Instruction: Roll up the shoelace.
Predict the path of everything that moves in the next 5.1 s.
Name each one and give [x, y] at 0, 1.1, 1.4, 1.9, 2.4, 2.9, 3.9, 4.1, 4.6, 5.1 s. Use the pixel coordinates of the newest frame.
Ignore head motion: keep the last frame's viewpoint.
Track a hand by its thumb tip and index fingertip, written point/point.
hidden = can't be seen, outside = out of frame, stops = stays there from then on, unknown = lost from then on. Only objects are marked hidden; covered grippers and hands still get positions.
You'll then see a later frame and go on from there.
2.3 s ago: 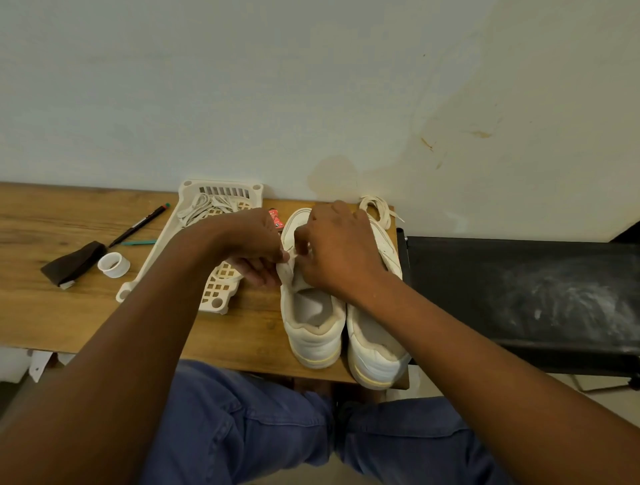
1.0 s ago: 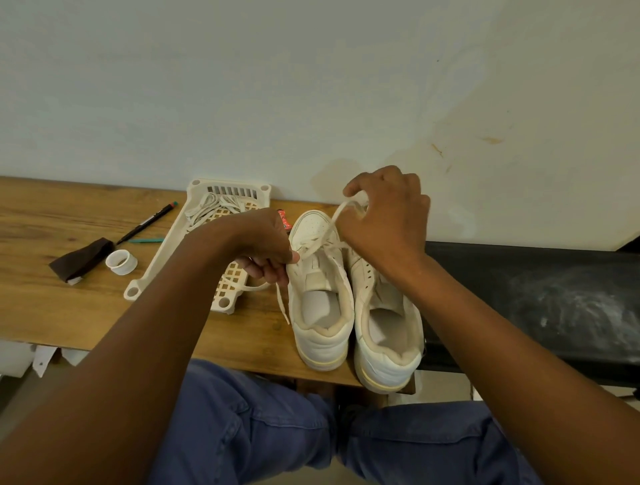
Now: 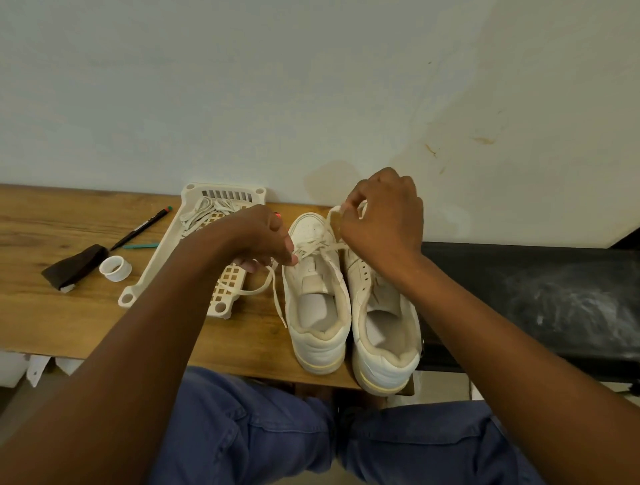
white shoelace: [315, 246] [320, 250] [318, 249] [299, 253] [299, 254] [300, 257] [300, 257] [307, 247] [297, 254] [335, 237]
left hand: [295, 259]/[290, 255] [314, 254]/[306, 244] [309, 255]/[288, 265] [298, 253]/[289, 263] [297, 254]/[287, 263] [296, 255]/[287, 262] [297, 254]/[287, 264] [297, 255]/[286, 261] [296, 253]/[286, 265] [297, 254]/[299, 248]
right hand: [348, 206]/[349, 208] [334, 253]/[343, 260] [327, 253]/[337, 257] [309, 247]/[306, 244] [302, 255]/[308, 250] [307, 253]/[310, 247] [305, 254]/[309, 248] [329, 214]/[331, 220] [301, 255]/[303, 244] [364, 205]/[375, 213]

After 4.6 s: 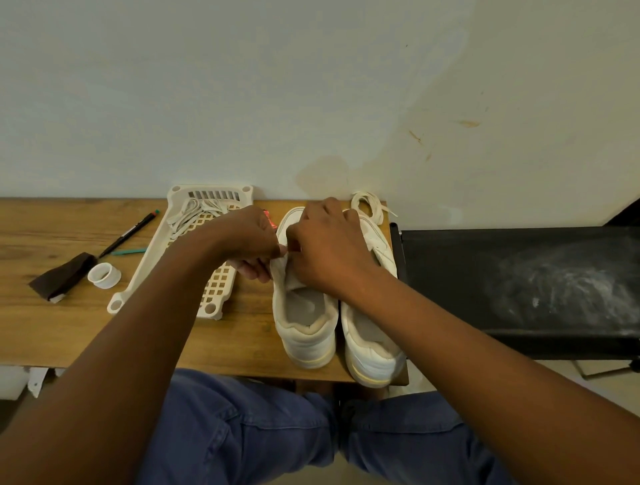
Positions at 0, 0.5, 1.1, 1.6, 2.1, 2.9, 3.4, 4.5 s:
white shoelace: [284, 250] [321, 231] [311, 243] [316, 241] [301, 239] [294, 233] [300, 237] [274, 231]
left hand: [283, 249]/[273, 262] [284, 250]/[286, 244] [297, 240]/[298, 242] [314, 249]/[310, 247] [303, 230]/[300, 223] [254, 200]/[255, 203] [304, 227]/[301, 229] [259, 202]/[260, 215]
right hand: [288, 251]/[289, 240] [347, 196]/[360, 204] [317, 255]/[329, 262] [333, 252]/[333, 262] stops

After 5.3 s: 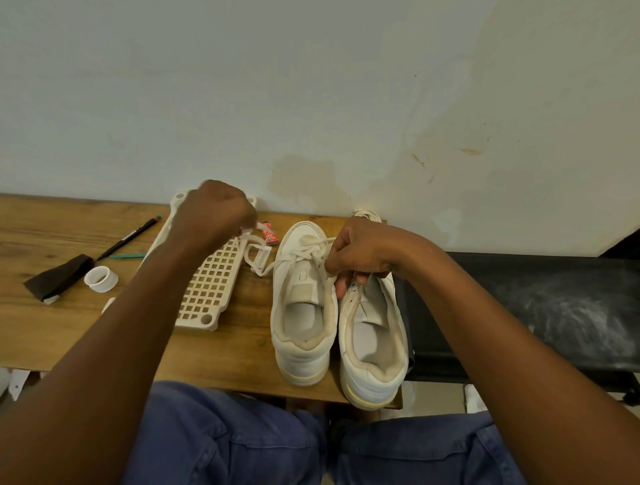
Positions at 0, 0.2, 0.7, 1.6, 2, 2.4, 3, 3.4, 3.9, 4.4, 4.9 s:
white shoelace: [285, 256] [284, 257] [302, 252] [309, 250] [313, 256] [283, 250] [311, 255] [285, 249] [288, 250] [309, 255] [288, 256]
left hand: [256, 223]/[250, 230] [264, 250]/[255, 262] [289, 262]/[275, 274] [289, 244]/[290, 242] [310, 255]/[306, 252] [263, 233]/[259, 235] [309, 257]/[302, 254] [274, 232]/[268, 231] [261, 230]/[261, 232] [307, 255]/[297, 252] [252, 247]/[240, 243]
right hand: [330, 268]/[334, 279] [329, 269]/[334, 279] [316, 245]/[317, 249] [328, 262]/[331, 265] stops

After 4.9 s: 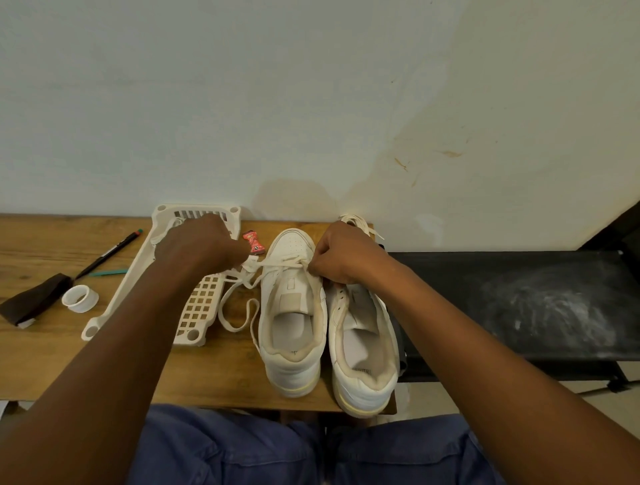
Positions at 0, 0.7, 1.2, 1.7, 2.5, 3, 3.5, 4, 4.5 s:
white shoelace: [275, 265] [293, 262] [274, 267] [271, 266] [269, 265] [287, 265] [241, 307] [276, 269] [283, 263]
left hand: [238, 258]/[225, 254] [290, 261]/[287, 250] [258, 263]/[260, 264] [257, 269]/[247, 276] [244, 261]/[234, 267] [285, 270]/[263, 287] [265, 273]/[253, 280] [264, 274]/[252, 275] [267, 273]/[256, 278]
right hand: [319, 267]/[320, 272] [316, 266]/[320, 268] [316, 265]/[320, 268] [317, 266]/[319, 268] [315, 266]/[320, 269] [293, 262]/[297, 253] [283, 265]/[284, 253] [274, 267]/[284, 255] [297, 242]/[298, 229]

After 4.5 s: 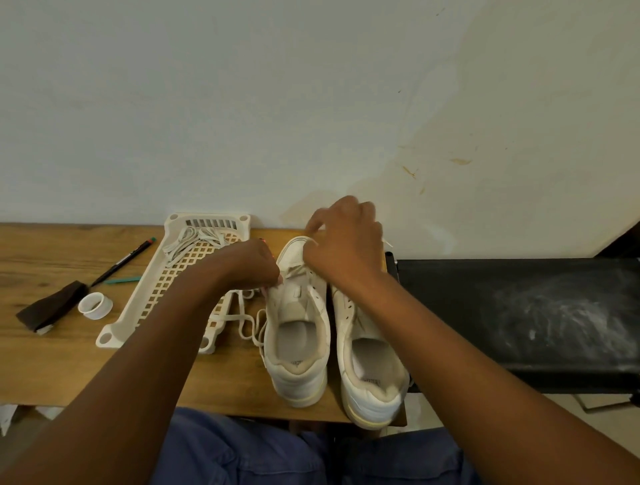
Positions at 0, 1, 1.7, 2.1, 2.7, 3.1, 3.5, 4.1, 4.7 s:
white shoelace: [292, 271] [295, 264] [294, 270] [295, 267] [302, 272] [311, 268] [305, 264] [293, 263] [302, 268]
left hand: [276, 282]/[265, 286] [277, 281]/[264, 287] [278, 280]/[270, 287] [279, 279]/[270, 283] [300, 272]/[300, 268] [299, 259]/[297, 262] [297, 260]/[303, 247] [276, 242]/[278, 234] [302, 263]/[289, 262]
right hand: [305, 251]/[306, 238] [337, 218]/[332, 210] [310, 243]/[304, 227] [329, 216]/[324, 223] [294, 263]/[325, 275] [325, 271]/[325, 278] [326, 271]/[330, 277] [320, 268]/[327, 274] [320, 269]/[330, 269]

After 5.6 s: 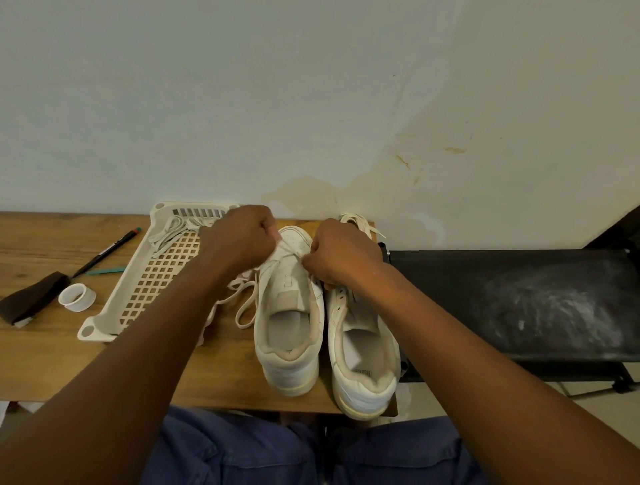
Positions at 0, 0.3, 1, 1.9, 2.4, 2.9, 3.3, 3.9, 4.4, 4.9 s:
white shoelace: [283, 250] [290, 251] [293, 255] [280, 247] [293, 256] [269, 257] [291, 253] [279, 262] [269, 260] [288, 258]
left hand: [262, 230]/[267, 232] [284, 250]/[281, 238] [289, 262]/[288, 249] [254, 221]/[258, 220] [291, 249]/[285, 249] [278, 229]/[276, 214] [284, 241]/[281, 239] [267, 270]/[279, 269] [256, 256]/[262, 258] [287, 250]/[251, 270]
right hand: [314, 261]/[321, 261] [315, 259]/[323, 257] [314, 260]/[322, 259] [314, 263]/[320, 261] [312, 262]/[321, 258] [312, 262]/[321, 258] [311, 260]/[321, 258] [314, 261]/[322, 258] [315, 259]/[311, 255] [300, 259]/[297, 246]

